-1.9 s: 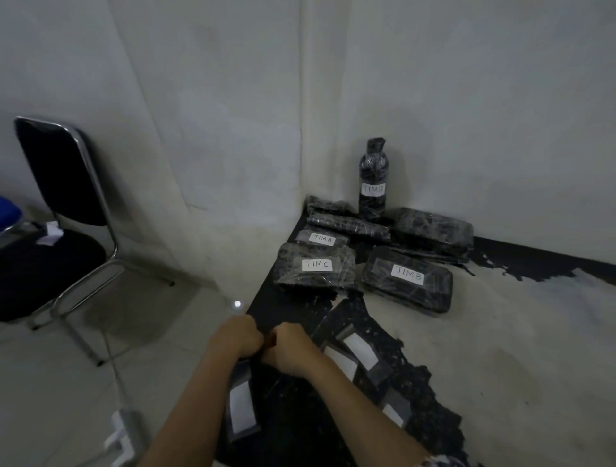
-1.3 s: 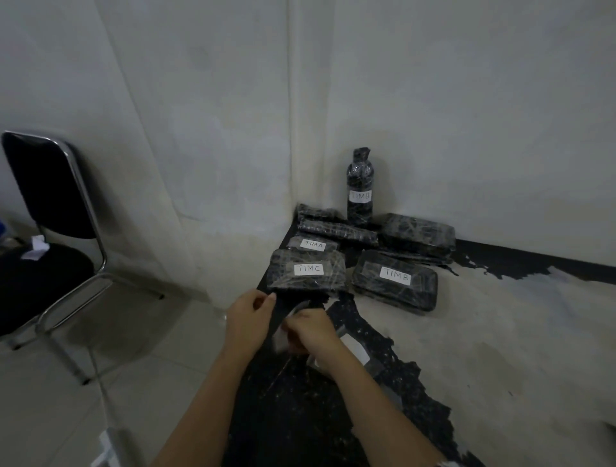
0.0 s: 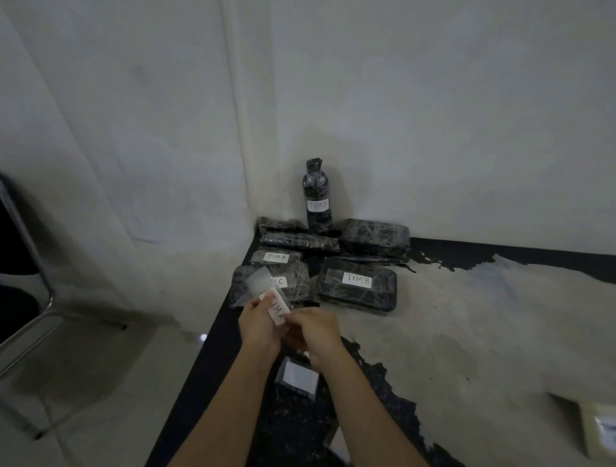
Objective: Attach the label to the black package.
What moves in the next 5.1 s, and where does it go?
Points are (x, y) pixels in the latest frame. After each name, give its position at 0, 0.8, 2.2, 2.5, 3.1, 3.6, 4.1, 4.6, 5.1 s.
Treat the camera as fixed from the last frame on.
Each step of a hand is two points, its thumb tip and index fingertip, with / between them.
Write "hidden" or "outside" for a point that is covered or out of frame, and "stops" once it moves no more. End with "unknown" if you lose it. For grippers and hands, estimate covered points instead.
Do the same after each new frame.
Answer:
white TIM A label with tape: (275, 304) (373, 230) (373, 239) (374, 239) (372, 239) (373, 239) (374, 238) (373, 238) (337, 258)
black wrapped box package (TIM A): (374, 237) (374, 237) (374, 237) (374, 237) (374, 237) (374, 237) (376, 237) (374, 236) (339, 254)
left hand: (273, 297)/(274, 297) (354, 224)/(354, 226) (356, 226)/(342, 236) (359, 224)/(342, 234) (349, 226)/(341, 233) (358, 231)/(339, 225) (354, 229)/(340, 227) (338, 235)/(338, 228) (312, 244)/(302, 252)
right hand: (286, 318)/(283, 316) (391, 223)/(388, 228) (392, 227)/(409, 234) (392, 226)/(411, 233) (399, 231)/(408, 234) (395, 229)/(410, 229) (403, 233)/(410, 237) (407, 244)/(416, 238) (380, 261)/(379, 262)

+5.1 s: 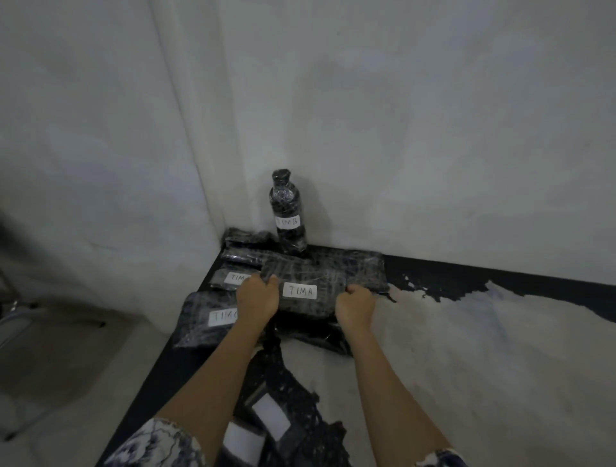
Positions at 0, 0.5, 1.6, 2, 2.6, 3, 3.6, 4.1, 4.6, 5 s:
white TIM B label with tape: (271, 416) (263, 414) (283, 348) (289, 348) (310, 328) (318, 306) (343, 257) (341, 268) stops
left hand: (272, 274)/(263, 280) (262, 353)/(264, 366) (286, 348)/(293, 358) (272, 339)/(280, 342) (310, 329)/(309, 322) (308, 312)/(314, 302) (325, 249)/(319, 252) (318, 257)/(313, 254) (328, 266)/(317, 254) (321, 262)/(316, 254)
right hand: (349, 297)/(346, 302) (276, 392)/(280, 402) (279, 370)/(274, 368) (303, 350)/(307, 345) (312, 323)/(316, 315) (345, 294)/(342, 295) (374, 256)/(370, 260) (367, 263)/(377, 271) (354, 262)/(382, 266) (371, 263)/(383, 270)

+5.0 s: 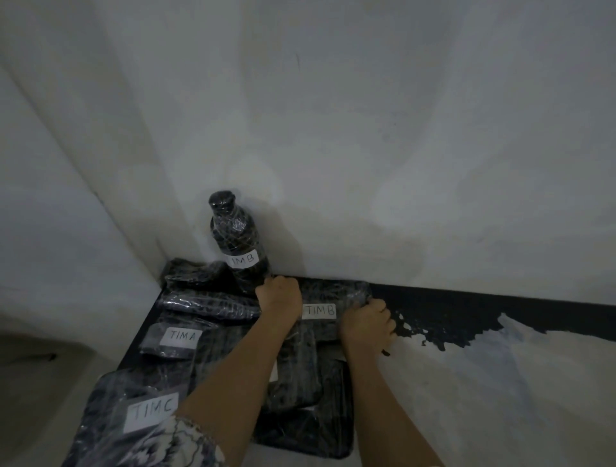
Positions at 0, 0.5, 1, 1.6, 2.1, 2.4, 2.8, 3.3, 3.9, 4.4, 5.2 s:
white TIM A label with tape: outside outside outside outside outside outside outside outside (180, 466) (163, 339) (184, 269)
left hand: (293, 302)/(287, 290) (288, 305)/(282, 296) (284, 293)/(283, 293) (287, 298)/(293, 287) outside outside outside outside (162, 435)/(172, 437) (146, 335)/(144, 336) (164, 262)/(168, 265)
right hand: (357, 300)/(372, 307) (357, 300)/(373, 304) (359, 315)/(373, 302) (354, 326)/(365, 306) outside outside outside outside outside/(216, 461) (215, 325)/(210, 316) (211, 270)/(210, 267)

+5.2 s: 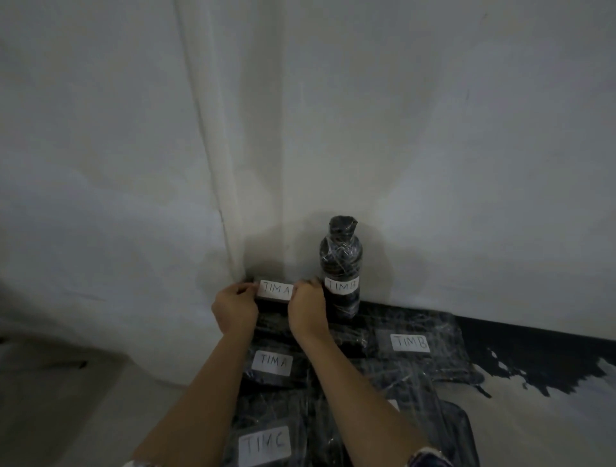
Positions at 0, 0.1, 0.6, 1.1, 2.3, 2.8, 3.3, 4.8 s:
left hand: (254, 281)/(253, 284) (254, 283)/(251, 285) (256, 284)/(250, 297) (270, 291)/(278, 278) (261, 283)/(258, 289) (256, 292)/(262, 278) (283, 336)/(291, 332) outside
right hand: (302, 292)/(296, 289) (303, 291)/(297, 288) (300, 291)/(296, 292) (295, 292)/(295, 289) (300, 295)/(295, 291) (300, 303)/(298, 287) (310, 333)/(303, 308) outside

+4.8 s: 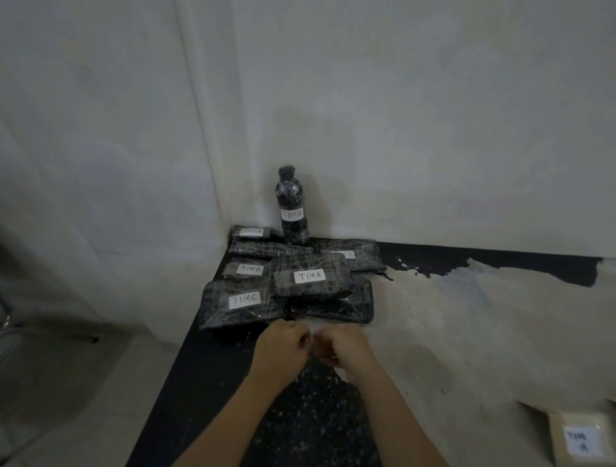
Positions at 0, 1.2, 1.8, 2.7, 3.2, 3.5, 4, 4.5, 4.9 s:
white TIM C label with tape: (314, 339) (301, 305) (282, 255) (271, 245) (268, 243) (269, 243) (269, 245) stops
left hand: (311, 355)/(310, 354) (301, 289)/(298, 289) (262, 256)/(263, 254) (256, 240)/(254, 243) (236, 240)/(237, 240) (263, 250)/(267, 251) (251, 244)/(254, 240) (257, 247)/(269, 234) (272, 252)/(274, 233)
right hand: (312, 336)/(310, 339) (309, 293)/(303, 289) (303, 248)/(301, 247) (290, 238)/(298, 241) (282, 235)/(281, 240) (278, 235)/(277, 238) (289, 242)/(291, 242) (285, 241)/(282, 240) (280, 246)/(280, 241)

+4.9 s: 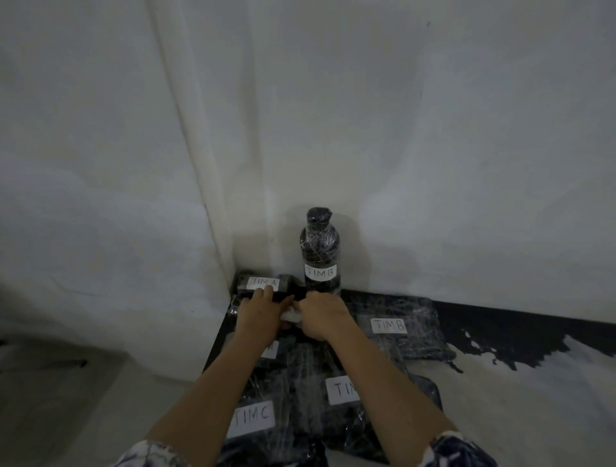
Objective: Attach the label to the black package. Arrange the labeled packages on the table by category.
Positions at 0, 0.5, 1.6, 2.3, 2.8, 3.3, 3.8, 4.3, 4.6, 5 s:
white TIM A label with tape: (342, 389) (342, 389) (342, 389) (342, 389) (347, 399) (322, 395) (340, 384) (502, 409) (611, 456) outside
black wrapped box package (TIM A): (344, 389) (344, 389) (344, 389) (344, 389) (348, 400) (320, 399) (335, 388) (499, 414) (609, 461) outside
black wrapped tray package (TIM B): (427, 395) (427, 395) (427, 395) (427, 395) (385, 424) (386, 422) (419, 442) outside outside outside
left hand: (290, 320)/(293, 287) (287, 319)/(282, 290) (249, 315)/(253, 306) (285, 335)/(277, 366) (317, 402)/(302, 399) (288, 414)/(283, 411) (298, 411)/(293, 393) (460, 430)/(435, 405) outside/(540, 451) outside
right hand: (303, 315)/(301, 303) (310, 315)/(310, 301) (323, 320)/(308, 307) (421, 341)/(413, 353) (424, 398)/(426, 416) (443, 448)/(437, 459) outside outside outside outside

